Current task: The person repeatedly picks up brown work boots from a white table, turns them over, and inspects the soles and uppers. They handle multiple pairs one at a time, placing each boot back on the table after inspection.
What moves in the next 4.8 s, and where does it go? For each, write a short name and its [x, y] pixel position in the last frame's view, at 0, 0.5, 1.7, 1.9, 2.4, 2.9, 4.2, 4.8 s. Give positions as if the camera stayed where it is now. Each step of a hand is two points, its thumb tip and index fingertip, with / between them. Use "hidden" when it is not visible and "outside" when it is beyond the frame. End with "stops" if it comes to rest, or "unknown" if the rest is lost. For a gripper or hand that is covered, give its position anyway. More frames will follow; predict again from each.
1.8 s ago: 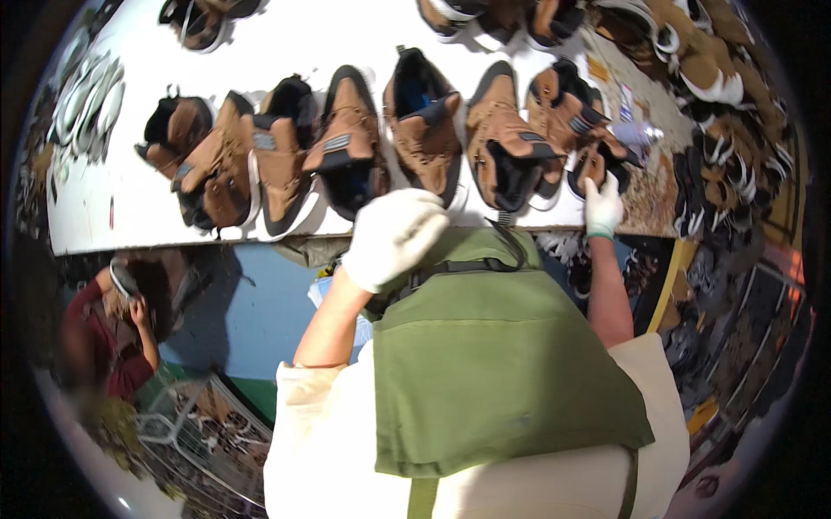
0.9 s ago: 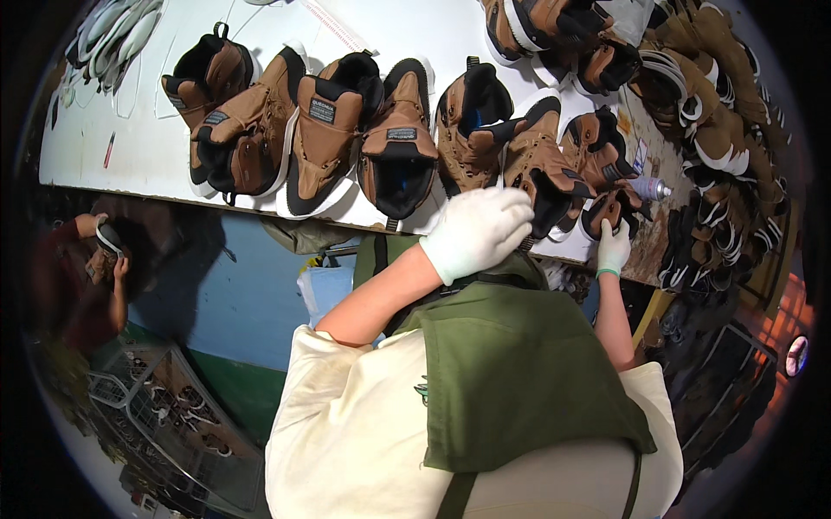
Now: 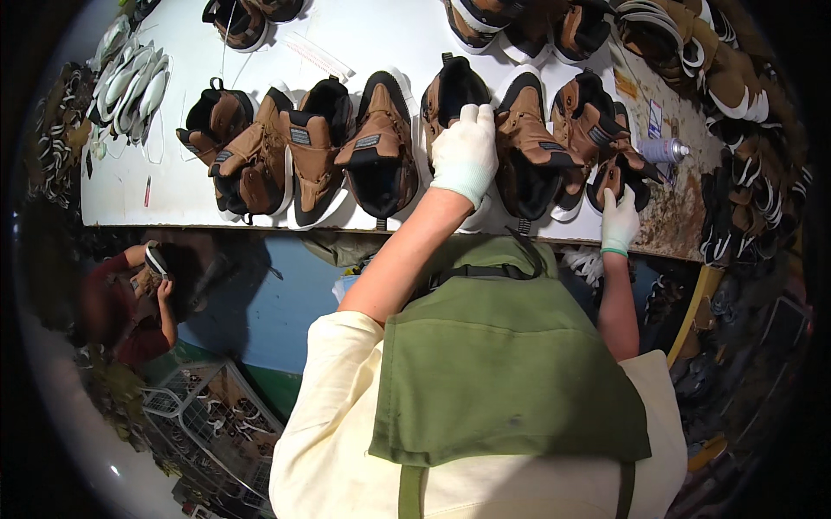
brown work boot with black trim and white sole: [316, 151] [316, 151] [316, 151] [316, 151] [315, 143] [327, 140] [326, 137] [320, 138]
left hand: [482, 133]/[483, 111] [462, 198]/[461, 178] [407, 191]/[384, 177] [411, 195]/[390, 178] [320, 172]/[282, 159] [357, 172]/[317, 148] [341, 170]/[304, 149] [329, 168]/[293, 149]

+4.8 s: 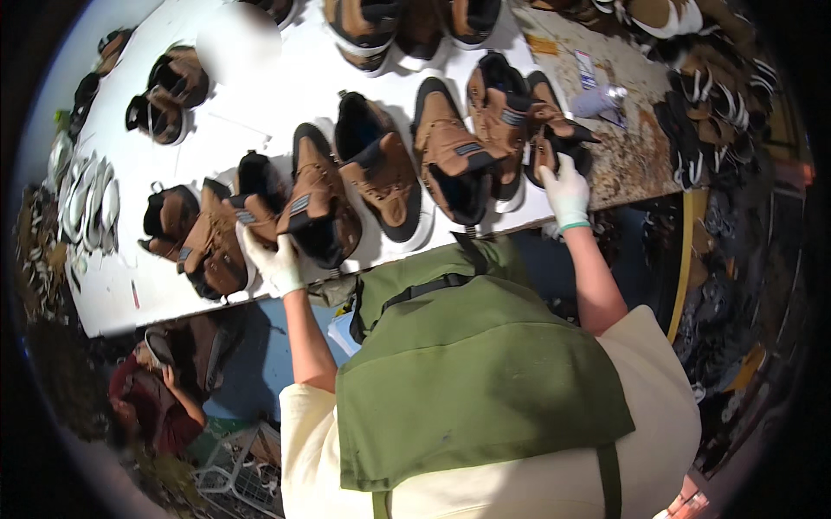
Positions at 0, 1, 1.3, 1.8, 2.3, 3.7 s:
brown work boot with black trim and white sole: [261, 208] [261, 206] [260, 206] [259, 206] [260, 206] [247, 195]
left hand: [279, 232]/[242, 226] [278, 232]/[240, 224] [279, 233]/[241, 226] [281, 232]/[242, 226] [284, 231]/[244, 227] [322, 192]/[329, 153]
right hand: [541, 167]/[557, 154] [544, 174]/[560, 154] [545, 175]/[561, 154] [548, 174]/[563, 155] [550, 172]/[565, 154] [492, 228]/[487, 224]

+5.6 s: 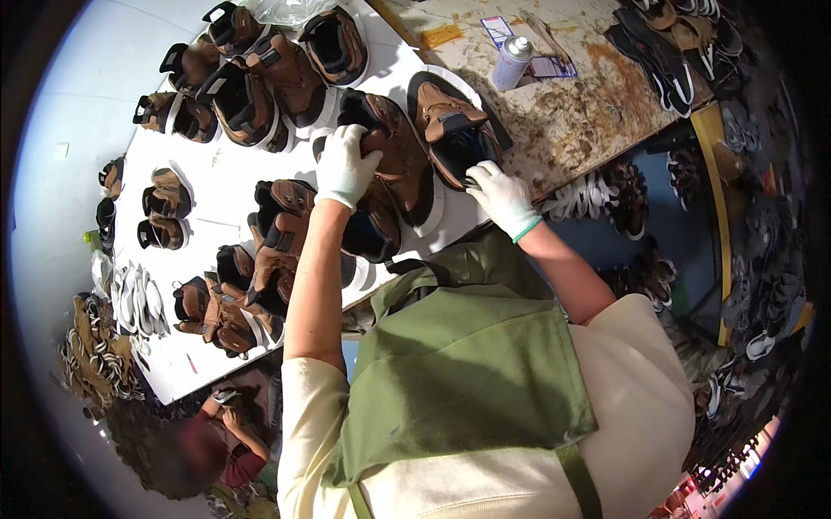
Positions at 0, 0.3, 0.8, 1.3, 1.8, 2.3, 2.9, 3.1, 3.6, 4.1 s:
brown work boot with black trim and white sole: [235, 275] [235, 275] [235, 275] [235, 275] [235, 275] [235, 275] [235, 275] [235, 275] [244, 296] [255, 279]
brown work boot with black trim and white sole: [454, 127] [474, 122] [477, 107] [462, 101] [447, 119] [447, 115] [444, 126] [433, 145] stops
left hand: [375, 154]/[362, 133] [370, 157]/[356, 140] [359, 162]/[344, 147] [357, 164]/[343, 148] [380, 157]/[369, 136] [393, 146]/[386, 126] [341, 227]/[307, 208] [298, 293]/[279, 286] [252, 323]/[241, 320] [254, 282]/[221, 268]
right hand: [472, 190]/[471, 175] [493, 159]/[500, 141] [501, 142]/[507, 127] [481, 151]/[483, 134] [471, 177]/[463, 163] [475, 171]/[472, 155] [481, 169]/[478, 151] [421, 201]/[417, 190] [270, 301]/[249, 277] [285, 269]/[266, 264]

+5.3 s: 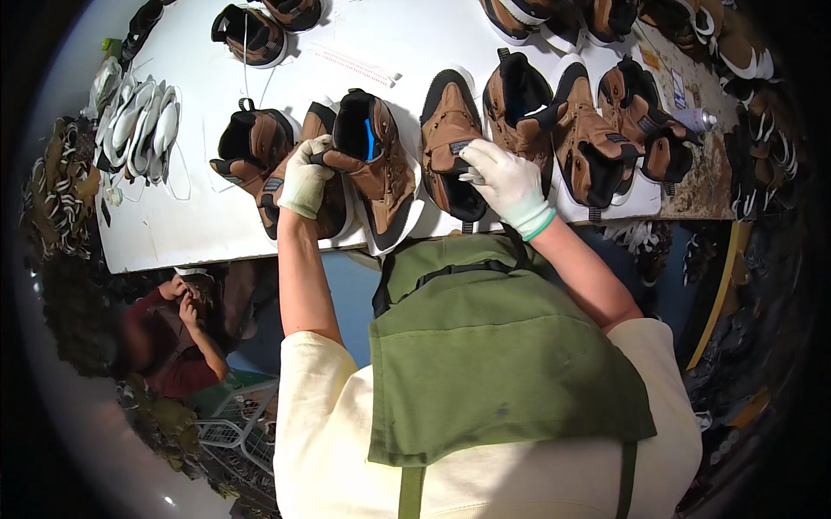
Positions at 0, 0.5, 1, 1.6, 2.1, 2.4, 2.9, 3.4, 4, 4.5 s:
brown work boot with black trim and white sole: [377, 162] [374, 163] [375, 160] [365, 158] [371, 162] [382, 163] [382, 184] [367, 230] [285, 180] [358, 173]
left hand: [331, 176]/[332, 148] [329, 175]/[327, 148] [329, 171]/[329, 146] [313, 178]/[309, 152] [326, 169]/[330, 140] [350, 158]/[355, 129] [370, 164]/[378, 127] [310, 204]/[352, 174] [305, 248]/[274, 227] [383, 213]/[359, 193]
right hand: [472, 177]/[466, 154] [464, 177]/[462, 156] [461, 180]/[464, 155] [443, 201]/[445, 172] [439, 166]/[441, 141] [424, 144]/[420, 115] [400, 155]/[402, 131] [400, 234]/[389, 207] [484, 123]/[485, 107] [478, 158]/[475, 136]

